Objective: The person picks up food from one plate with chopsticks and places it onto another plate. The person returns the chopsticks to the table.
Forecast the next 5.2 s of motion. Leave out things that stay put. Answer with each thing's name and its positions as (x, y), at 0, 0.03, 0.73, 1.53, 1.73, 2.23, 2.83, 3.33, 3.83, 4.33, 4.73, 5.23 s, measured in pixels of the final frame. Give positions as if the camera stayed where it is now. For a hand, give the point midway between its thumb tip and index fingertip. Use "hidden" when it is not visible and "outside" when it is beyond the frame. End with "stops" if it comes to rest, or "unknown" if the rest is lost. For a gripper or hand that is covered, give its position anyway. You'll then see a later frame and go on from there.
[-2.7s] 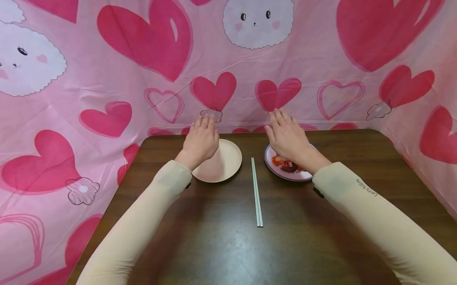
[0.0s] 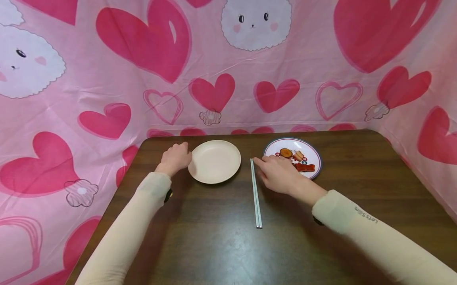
left hand: (186, 150) (187, 150) (189, 158) (190, 163) stops
right hand: (257, 167) (257, 168) (255, 180) (256, 192) (256, 195) (256, 199) (258, 200) (257, 199) (257, 199) (256, 201) (255, 201) (253, 203)

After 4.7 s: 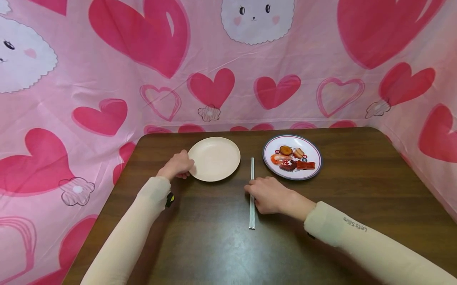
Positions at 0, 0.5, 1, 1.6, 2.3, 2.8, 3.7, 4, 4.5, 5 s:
right hand: (255, 200) (253, 201) (250, 203) (247, 204) (245, 206) (245, 206) (241, 204) (241, 209) (239, 209) (236, 212)

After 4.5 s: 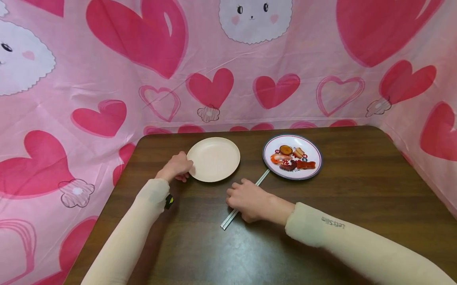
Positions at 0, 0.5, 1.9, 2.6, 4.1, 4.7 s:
right hand: (239, 210) (235, 212) (230, 211) (231, 213) (229, 215) (229, 218)

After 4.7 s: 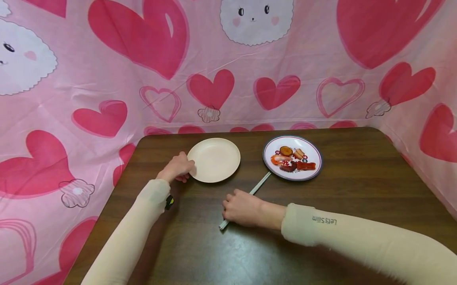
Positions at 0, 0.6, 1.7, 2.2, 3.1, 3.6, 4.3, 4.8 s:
pair of pale green chopsticks: (246, 201) (243, 200) (239, 204) (238, 197) (254, 171) (266, 168) (273, 174) (274, 176)
right hand: (229, 218) (229, 219) (228, 219) (233, 211) (247, 177) (260, 168) (266, 174) (270, 177)

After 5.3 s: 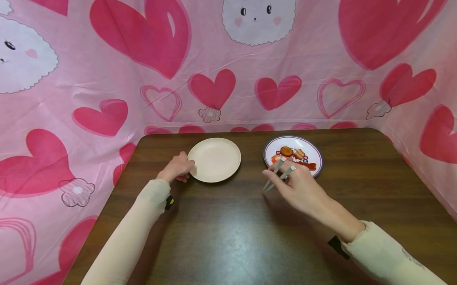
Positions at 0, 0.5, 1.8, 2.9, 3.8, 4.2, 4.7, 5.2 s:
pair of pale green chopsticks: (277, 175) (279, 181) (276, 182) (288, 177) (292, 174) (296, 172) (300, 168) (308, 164)
right hand: (268, 179) (266, 180) (264, 181) (274, 175) (276, 168) (278, 166) (285, 163) (295, 158)

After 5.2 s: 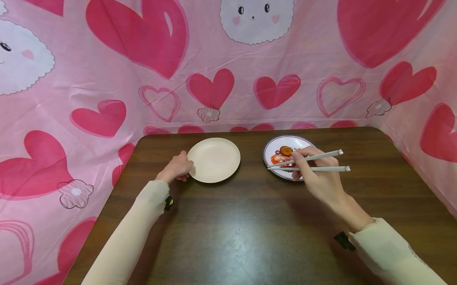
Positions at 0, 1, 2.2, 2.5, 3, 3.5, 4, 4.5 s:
pair of pale green chopsticks: (307, 164) (316, 160) (324, 157) (325, 157) (329, 158) stops
right hand: (294, 158) (305, 151) (315, 148) (318, 148) (322, 149) stops

